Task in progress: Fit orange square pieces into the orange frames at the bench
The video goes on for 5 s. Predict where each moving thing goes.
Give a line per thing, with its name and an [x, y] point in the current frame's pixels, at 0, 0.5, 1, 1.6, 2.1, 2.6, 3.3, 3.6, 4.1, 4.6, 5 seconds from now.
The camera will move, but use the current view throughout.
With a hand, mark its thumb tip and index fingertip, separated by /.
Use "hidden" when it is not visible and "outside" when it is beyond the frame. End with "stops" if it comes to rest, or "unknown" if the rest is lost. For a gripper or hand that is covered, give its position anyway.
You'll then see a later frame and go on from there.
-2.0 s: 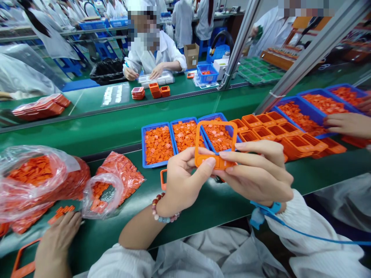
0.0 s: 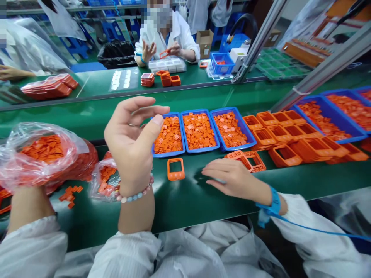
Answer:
orange plastic frame: [255, 161] [257, 161] [281, 162] [224, 127] [215, 123] [215, 128] [194, 109] [194, 110] [202, 122] [207, 130] [205, 119]
left hand: [165, 117]/[155, 104] [188, 122]/[181, 109] [216, 136]/[214, 125] [233, 139]/[230, 133] [219, 132]/[219, 131] [215, 130]/[218, 137] [195, 109]/[199, 119] [196, 110]/[201, 120] [201, 122]/[200, 131] [209, 127]/[210, 135] [206, 122]/[206, 125]
right hand: [208, 180]/[202, 174] [262, 168]/[249, 158] [283, 170]/[263, 147] [240, 139]/[238, 123] [230, 138]/[228, 137] [224, 136]/[217, 136] [212, 128]/[204, 128] [207, 134]/[204, 137] [209, 130]/[208, 132] [210, 133]/[208, 134] [204, 127]/[207, 120]

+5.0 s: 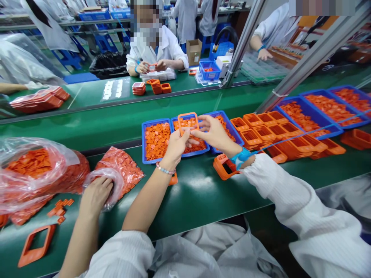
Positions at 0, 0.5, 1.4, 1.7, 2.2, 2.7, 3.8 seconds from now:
orange plastic frame: [189, 126] [191, 126] [184, 121] [188, 120] [195, 122] [199, 117] [205, 115]
left hand: [193, 128]/[194, 131] [197, 128]/[192, 132] [165, 141]/[163, 138] [163, 142]/[163, 140] [164, 132]/[165, 132] [190, 131]/[189, 130] [196, 134]/[198, 125]
right hand: [191, 132]/[194, 126] [190, 128]/[195, 138] [179, 134]/[182, 134] [184, 135]/[186, 135] [190, 131]/[191, 132] [193, 124]/[194, 130] [199, 123]/[198, 128]

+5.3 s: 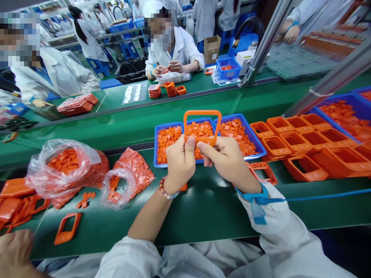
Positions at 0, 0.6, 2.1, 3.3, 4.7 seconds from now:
orange plastic frame: [202, 129] [180, 156] [174, 189] stops
orange plastic frame: [264, 172] [264, 172] [267, 174] [208, 133] [211, 136]
left hand: [193, 138]/[191, 154] [142, 125]/[160, 138] [158, 125]/[164, 134] [206, 141]/[202, 145] [210, 139]/[209, 145]
right hand: [197, 144]/[204, 161] [182, 172]/[178, 172] [271, 184]/[257, 162] [236, 145]/[235, 143] [212, 144]/[216, 133]

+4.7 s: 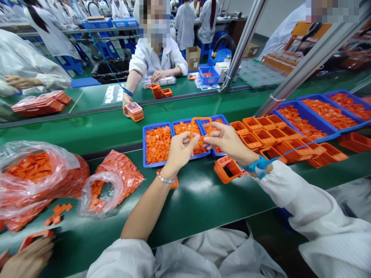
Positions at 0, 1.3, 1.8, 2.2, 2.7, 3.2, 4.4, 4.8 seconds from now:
orange plastic frame: [201, 131] [207, 141] [206, 141] [212, 139] [210, 140] [211, 135] [214, 143] [215, 141]
left hand: [200, 134]/[199, 140] [187, 148]/[186, 146] [189, 149]/[186, 147] [197, 139]/[198, 143] [205, 142]/[206, 143] [209, 142]/[207, 138] [161, 142]/[159, 140] [175, 138]/[173, 140]
right hand: [202, 139]/[204, 129] [210, 149]/[211, 147] [209, 149]/[211, 147] [211, 144]/[215, 145] [212, 144]/[213, 145] [212, 143]/[214, 144] [211, 152]/[213, 149] [211, 148]/[214, 146]

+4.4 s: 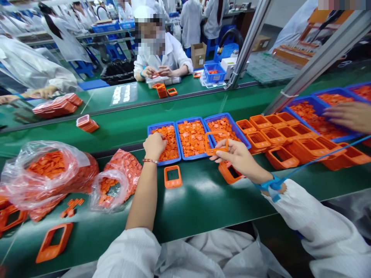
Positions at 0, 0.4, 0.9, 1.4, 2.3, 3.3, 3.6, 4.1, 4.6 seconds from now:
orange plastic frame: [217, 143] [218, 140] [222, 137] [222, 135] [217, 136] [219, 146] [216, 147] [217, 149] [201, 141]
left hand: [165, 141]/[163, 139] [178, 138]/[176, 139] [214, 144]/[208, 146] [216, 145]/[217, 141] [218, 144]/[212, 146] [201, 149]/[213, 153] [200, 149]/[210, 153] [201, 153]/[213, 156] [192, 140]/[200, 151]
right hand: [214, 152]/[217, 149] [214, 148]/[218, 146] [216, 145]/[216, 141] [217, 144]/[217, 142] [214, 141]/[212, 147] [232, 140]/[210, 162] [230, 139]/[209, 162] [230, 142]/[210, 164] [217, 156]/[215, 144]

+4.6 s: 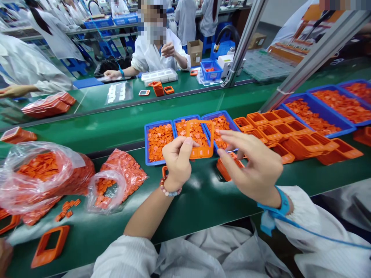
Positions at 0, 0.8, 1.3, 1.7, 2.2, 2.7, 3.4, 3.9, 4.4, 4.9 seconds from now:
orange plastic frame: [199, 139] [169, 176] [169, 176] [169, 175] [172, 179] stops
orange plastic frame: hidden [240, 164] [240, 164] [240, 164] [246, 162] [265, 158] [198, 132] [191, 130] [197, 135] [200, 134]
left hand: [190, 138]/[198, 149] [119, 122]/[148, 133] [121, 125]/[147, 135] [118, 123]/[146, 136] [126, 124]/[149, 135] [151, 121]/[165, 132] [202, 137]/[205, 138] [196, 133]/[198, 139] [201, 133]/[201, 143] [202, 133]/[205, 142]
right hand: [216, 154]/[213, 141] [174, 187]/[171, 186] [174, 186]/[173, 185] [177, 189]/[176, 184] [253, 162]/[240, 153] [259, 166]/[248, 149] [216, 125]/[215, 129] [218, 133]/[215, 134] [206, 141]/[203, 143] [202, 141]/[206, 143]

